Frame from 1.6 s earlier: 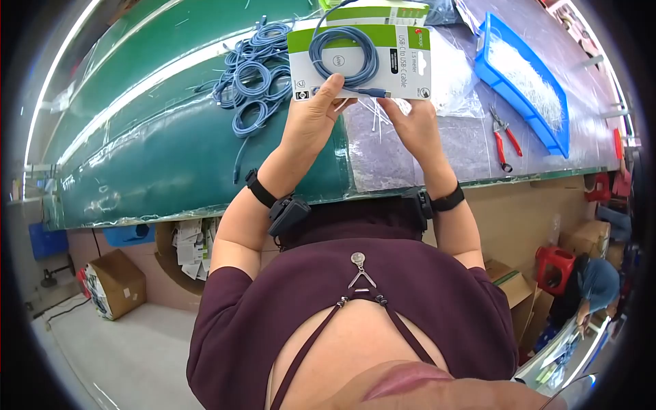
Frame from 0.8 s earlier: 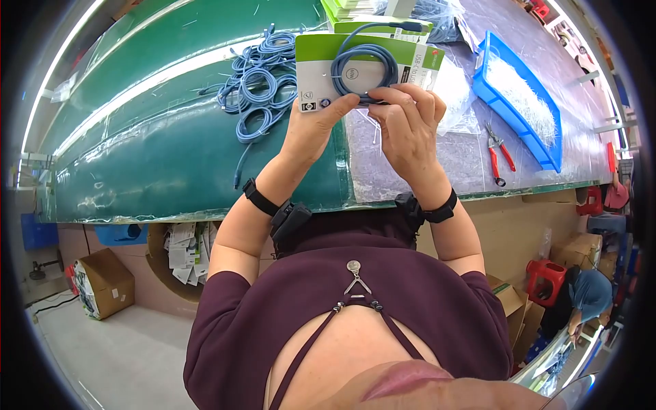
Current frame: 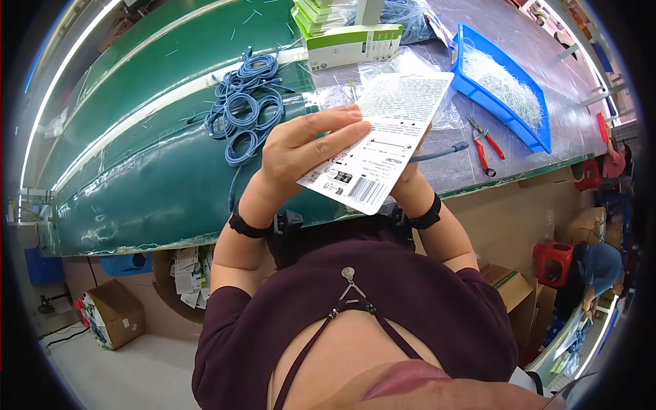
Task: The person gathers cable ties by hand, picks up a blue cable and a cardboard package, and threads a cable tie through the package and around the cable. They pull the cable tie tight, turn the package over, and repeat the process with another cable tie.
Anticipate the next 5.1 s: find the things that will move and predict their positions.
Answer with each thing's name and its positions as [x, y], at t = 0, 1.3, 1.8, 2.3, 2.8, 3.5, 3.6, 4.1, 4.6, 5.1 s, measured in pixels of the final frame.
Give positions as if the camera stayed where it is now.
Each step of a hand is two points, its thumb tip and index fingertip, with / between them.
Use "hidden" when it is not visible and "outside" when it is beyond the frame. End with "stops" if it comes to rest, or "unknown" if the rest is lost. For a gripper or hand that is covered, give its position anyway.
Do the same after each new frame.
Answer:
green and white cardboard package: [381, 138] [400, 156] [393, 153] [349, 91] [337, 85] [336, 86] [336, 85] [337, 92] [376, 125] [329, 87]
coiled blue cable: [436, 155] hidden hidden [368, 105] [345, 86] [347, 88] [348, 89] [357, 99] [408, 135] [334, 89]
white cable tie: hidden hidden hidden hidden [349, 104] [347, 104] [347, 104] [345, 108] [342, 113] [340, 118]
left hand: [355, 150]/[362, 124] [359, 159]/[385, 156] [354, 156]/[379, 152] [341, 123]/[338, 102] [333, 107]/[327, 92] [334, 107]/[329, 91] [334, 107]/[329, 93] [339, 118]/[330, 112] [361, 144]/[357, 118] [327, 114]/[322, 98]
right hand: [353, 151]/[355, 135] [380, 145]/[355, 123] [375, 156]/[355, 123] [369, 137]/[372, 130] [366, 115]/[362, 105] [360, 114]/[359, 105] [359, 114]/[358, 105] [363, 118]/[359, 108] [366, 132]/[368, 122] [378, 123]/[383, 116]

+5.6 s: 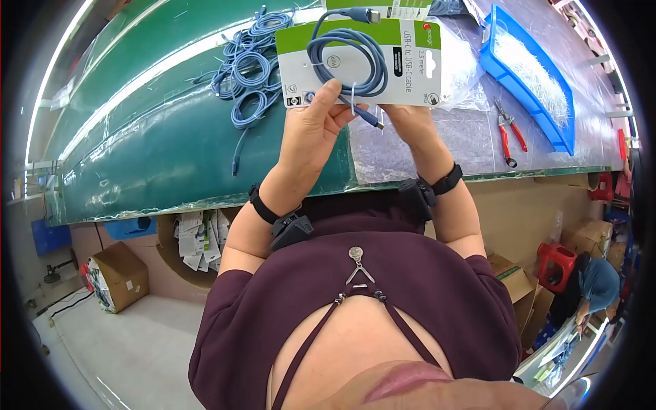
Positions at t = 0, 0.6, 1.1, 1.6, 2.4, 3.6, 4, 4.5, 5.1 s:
green and white cardboard package: [360, 63] [364, 69] [364, 67] [347, 57] [374, 109] [364, 80] [366, 81] [367, 92] [352, 73]
coiled blue cable: [347, 63] [354, 68] [358, 65] [343, 54] [372, 114] [378, 79] [378, 82] [380, 88] [364, 67]
white cable tie: [354, 98] [359, 98] [363, 93] [354, 80] [401, 115] [373, 58] [377, 60] [377, 72] [355, 54]
left hand: [329, 83]/[336, 70] [337, 87]/[346, 78] [343, 86]/[350, 75] [333, 85]/[335, 70] [345, 89]/[362, 90] [352, 95]/[354, 81] [351, 96]/[352, 85] [357, 101]/[356, 86] [336, 86]/[333, 69]
right hand: [377, 83]/[382, 59] [382, 88]/[381, 69] [371, 96]/[370, 75] [401, 78]/[387, 69] [401, 63]/[389, 76] [384, 108]/[371, 89] [385, 105]/[385, 62] [389, 108]/[384, 78] [459, 76]/[468, 59]

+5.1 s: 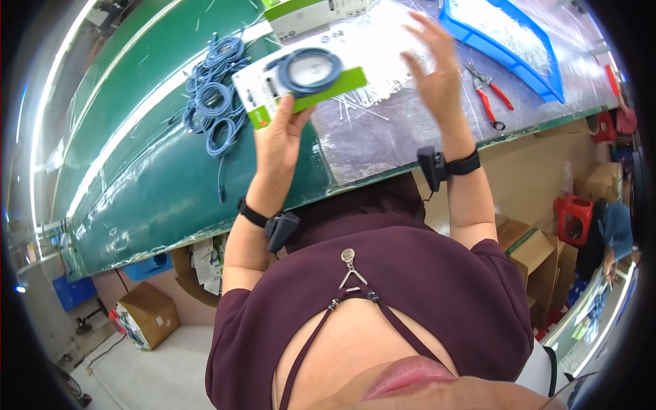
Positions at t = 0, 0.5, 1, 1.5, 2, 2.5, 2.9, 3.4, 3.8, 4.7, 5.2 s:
green and white cardboard package: [299, 80] [290, 72] [272, 79] [265, 83] [271, 46] [232, 57] [237, 58] [297, 45] [296, 50] [297, 69] [323, 91]
coiled blue cable: [310, 71] [295, 65] [277, 74] [270, 77] [262, 53] [271, 53] [278, 53] [288, 53] [305, 47] [314, 66] hidden
white cable tie: [296, 60] [278, 53] [261, 63] [253, 68] hidden hidden hidden hidden [284, 31] [304, 47] hidden
white cable tie: hidden hidden [344, 115] [359, 110] [348, 101] [281, 88] [279, 90] [300, 84] [314, 81] [313, 95] [340, 72]
left hand: [286, 98]/[280, 81] [273, 93]/[270, 78] [257, 100]/[254, 86] [252, 105]/[250, 92] [252, 86]/[263, 78] [244, 92]/[249, 85] [247, 93]/[251, 86] [272, 84]/[288, 72] [275, 79]/[278, 63] [294, 96]/[283, 76] [301, 113]/[286, 90]
right hand: [406, 50]/[408, 30] [361, 103]/[364, 100] [347, 108]/[345, 105] [346, 90]/[354, 88] [343, 91]/[343, 84] [313, 84]/[310, 78] [311, 84]/[308, 79] [310, 78]/[306, 68] [343, 86]/[344, 69] [323, 97]/[314, 94] [319, 108]/[315, 100]

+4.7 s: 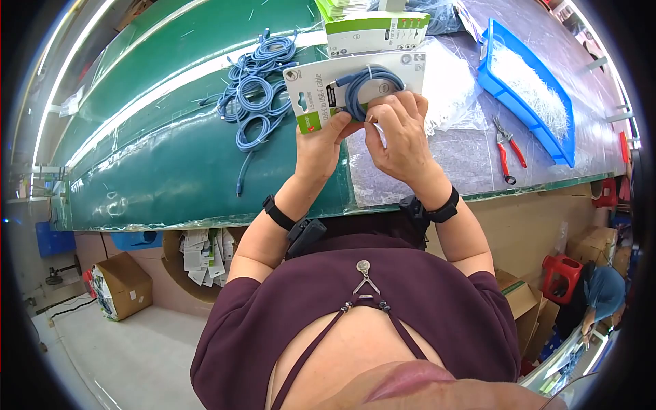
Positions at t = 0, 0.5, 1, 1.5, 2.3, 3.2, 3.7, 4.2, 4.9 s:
green and white cardboard package: [357, 90] [383, 119] [401, 138] [407, 151] [362, 85] [338, 84] [345, 94] [358, 131] [372, 103]
coiled blue cable: [373, 92] hidden hidden hidden [389, 85] [367, 83] [372, 90] [390, 111] [376, 104]
white cable tie: [369, 72] hidden hidden hidden [387, 63] [356, 61] [371, 76] [366, 73] [358, 71]
white cable tie: [367, 119] [397, 105] [427, 93] [434, 92] [419, 123] [366, 102] [362, 105] [365, 118] [369, 132]
left hand: [346, 115]/[340, 92] [362, 134]/[357, 110] [373, 150]/[366, 118] [372, 158]/[377, 131] [352, 112]/[341, 94] [335, 112]/[307, 84] [338, 117]/[320, 97] [353, 137]/[347, 119] [333, 123]/[336, 98]
right hand: [373, 123]/[370, 119] [369, 132]/[371, 125] [391, 159]/[396, 136] [382, 152]/[386, 133] [403, 124]/[410, 111] [385, 124]/[380, 104] [381, 125]/[375, 108] [383, 126]/[386, 118] [372, 120]/[382, 92]

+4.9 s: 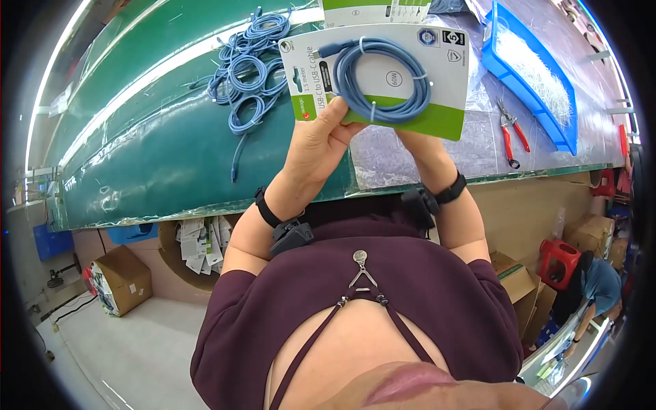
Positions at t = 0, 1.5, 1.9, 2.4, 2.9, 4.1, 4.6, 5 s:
green and white cardboard package: [377, 80] [347, 68] [345, 61] [336, 69] [353, 63] [344, 69] [346, 69] [315, 73]
coiled blue cable: [381, 81] [369, 75] [368, 71] [355, 77] [367, 73] [361, 76] [363, 83] [324, 74]
white cable tie: [362, 45] [372, 54] [377, 52] [360, 56] [373, 53] [369, 56] [344, 55] [327, 56]
white cable tie: [373, 111] [360, 93] [356, 89] [355, 88] [353, 86] hidden hidden hidden
left hand: [336, 100]/[337, 74] [324, 82]/[329, 68] [361, 97]/[330, 69] [340, 83]/[321, 69] [336, 90]/[282, 64] [356, 94]/[337, 71] [362, 97]/[355, 80] [327, 87]/[326, 75]
right hand: [377, 98]/[388, 68] [388, 78]/[402, 42] [388, 78]/[408, 42] [378, 88]/[394, 49] [386, 86]/[403, 52] [384, 85]/[403, 59] [380, 85]/[392, 72] [408, 112]/[407, 108]

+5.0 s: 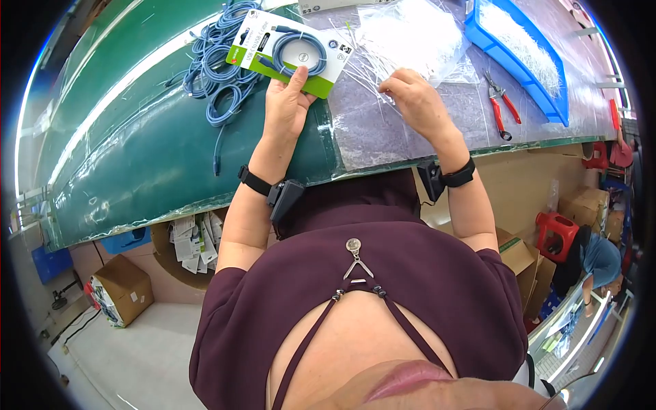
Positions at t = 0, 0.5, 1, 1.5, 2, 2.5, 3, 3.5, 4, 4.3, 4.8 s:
green and white cardboard package: [290, 54] [299, 56] [298, 44] [292, 40] [293, 43] [291, 42] [297, 47] [311, 51] [311, 50] [307, 50] [301, 52]
coiled blue cable: [299, 54] [308, 60] [291, 42] hidden hidden hidden hidden [303, 48] [299, 48] [295, 47] [291, 51]
white cable tie: [383, 95] [376, 93] [317, 58] [312, 58] [309, 62] [309, 62] [304, 67] [325, 63] [330, 69] [332, 72] [337, 78]
left hand: [303, 67]/[302, 55] [311, 72]/[310, 61] [282, 60]/[301, 56] [280, 63]/[293, 57] [281, 65]/[295, 60] [282, 67]/[294, 62] [282, 68]/[299, 63] [285, 63]/[315, 61] [276, 65]/[314, 56] stops
right hand: [391, 87]/[390, 82] [384, 103]/[377, 100] [337, 61]/[339, 54] [332, 61]/[334, 54] [329, 67]/[331, 59] [330, 66]/[330, 59] [324, 68]/[325, 60] [337, 64]/[336, 57] [337, 77]/[332, 67] [339, 78]/[332, 66] [337, 82]/[327, 68]

